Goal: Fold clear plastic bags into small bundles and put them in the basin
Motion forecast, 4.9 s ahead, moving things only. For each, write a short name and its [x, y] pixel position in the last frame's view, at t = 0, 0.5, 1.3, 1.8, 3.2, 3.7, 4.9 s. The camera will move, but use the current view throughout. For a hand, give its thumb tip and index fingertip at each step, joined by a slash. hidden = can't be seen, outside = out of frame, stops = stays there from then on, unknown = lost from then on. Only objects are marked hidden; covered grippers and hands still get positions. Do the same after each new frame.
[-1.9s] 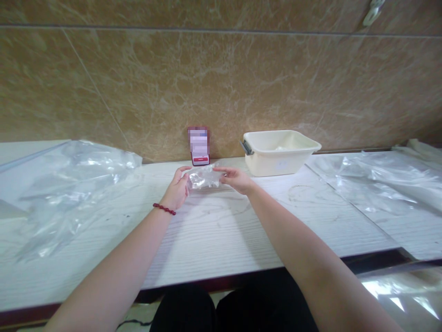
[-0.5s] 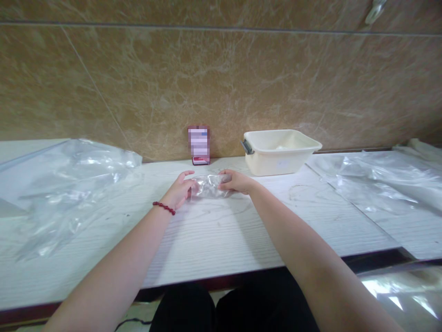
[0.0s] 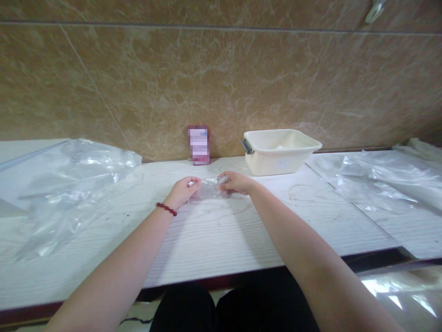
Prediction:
clear plastic bag: [210, 187] [203, 188] hidden hidden [203, 184] [206, 182] [276, 90]
left hand: [201, 184]/[201, 183] [203, 190]/[205, 186] [214, 189]/[216, 179] [210, 189]/[209, 181] [199, 178]/[197, 172] [200, 177]/[197, 172] [195, 172]/[203, 174]
right hand: [218, 189]/[218, 180] [207, 183]/[204, 178] [206, 201]/[202, 186] [208, 195]/[206, 183] [210, 190]/[209, 183] [209, 184]/[209, 184] [282, 109]/[280, 109]

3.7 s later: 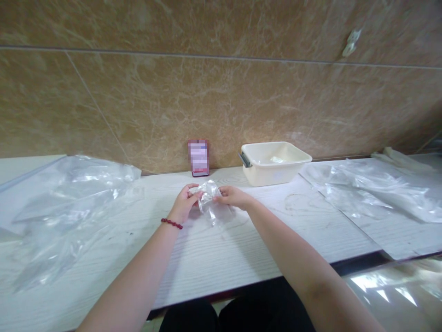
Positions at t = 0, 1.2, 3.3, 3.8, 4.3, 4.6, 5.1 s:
clear plastic bag: [211, 200] [276, 125] hidden hidden hidden [273, 160] [273, 160]
left hand: [203, 192]/[199, 187] [197, 186]/[205, 188] stops
right hand: [213, 200]/[212, 199] [277, 127]/[274, 127] unknown

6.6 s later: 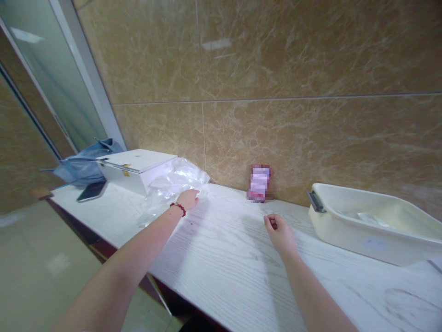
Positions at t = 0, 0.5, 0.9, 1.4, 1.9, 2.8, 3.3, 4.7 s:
clear plastic bag: hidden [188, 183] [201, 183] [253, 217] [250, 228] [254, 219] [259, 218] [259, 218]
left hand: [200, 199]/[202, 194] [189, 192]/[188, 195] [210, 181]/[204, 189] [251, 203]/[251, 209] [257, 211]/[253, 216] [258, 212]/[252, 212] [255, 212]/[253, 211] [251, 214]/[248, 203]
right hand: [265, 218]/[265, 221] [266, 218]/[265, 221] [263, 218]/[261, 221] [264, 219]/[266, 206] [262, 223]/[260, 220] [261, 221]/[258, 219] [269, 218]/[268, 216] [269, 219]/[280, 207]

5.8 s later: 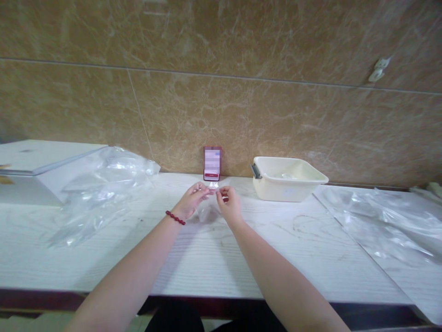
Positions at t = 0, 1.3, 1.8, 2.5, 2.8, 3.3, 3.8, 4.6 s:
clear plastic bag: [210, 203] [210, 205] [216, 194] [217, 191] [214, 184] [212, 172] [211, 198] [212, 216]
left hand: [209, 189]/[205, 191] [199, 190]/[198, 190] [207, 191]/[202, 183] [202, 189]/[197, 174] [200, 174]/[196, 170] [195, 158]/[194, 157] [192, 203]/[193, 203] [215, 220]/[218, 212]
right hand: [218, 193]/[221, 190] [229, 187]/[231, 187] [230, 184]/[231, 185] [234, 182]/[234, 183] [229, 173]/[229, 175] [232, 159]/[231, 159] [231, 208]/[228, 207] [220, 213]/[214, 206]

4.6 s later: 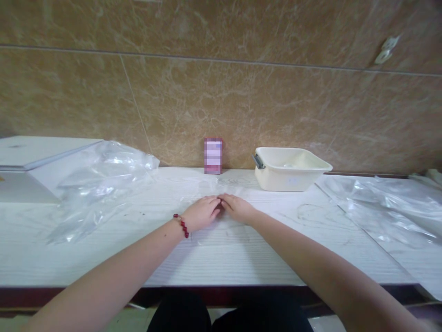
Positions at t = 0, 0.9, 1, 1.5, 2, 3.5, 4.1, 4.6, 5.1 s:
left hand: [219, 212]/[222, 204] [226, 230]/[224, 199] [226, 226]/[223, 198] [213, 206]/[214, 193] [194, 195]/[193, 186] [206, 197]/[203, 189] [198, 209]/[201, 201] [196, 213]/[202, 203] [195, 217]/[201, 203]
right hand: [224, 204]/[217, 198] [225, 189]/[225, 182] [221, 191]/[224, 184] [218, 189]/[221, 181] [211, 197]/[214, 185] [209, 206]/[204, 190] [215, 208]/[209, 209] [216, 207]/[208, 209] [219, 208]/[210, 209]

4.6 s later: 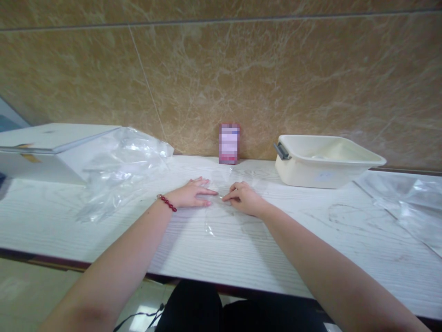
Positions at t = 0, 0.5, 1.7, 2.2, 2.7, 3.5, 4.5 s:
clear plastic bag: [223, 197] [224, 197] [224, 197] [228, 196] [235, 197] [247, 192] [250, 185]
left hand: [210, 205]/[215, 194] [208, 208]/[215, 194] [211, 204]/[217, 189] [229, 205]/[234, 191] [232, 213]/[235, 196] [267, 212]/[258, 195] [247, 181]/[247, 173]
right hand: [231, 200]/[222, 201] [234, 201]/[224, 201] [233, 204]/[230, 196] [248, 181]/[245, 181] [266, 178]/[266, 179] [267, 178]/[266, 181] [258, 184]/[258, 173]

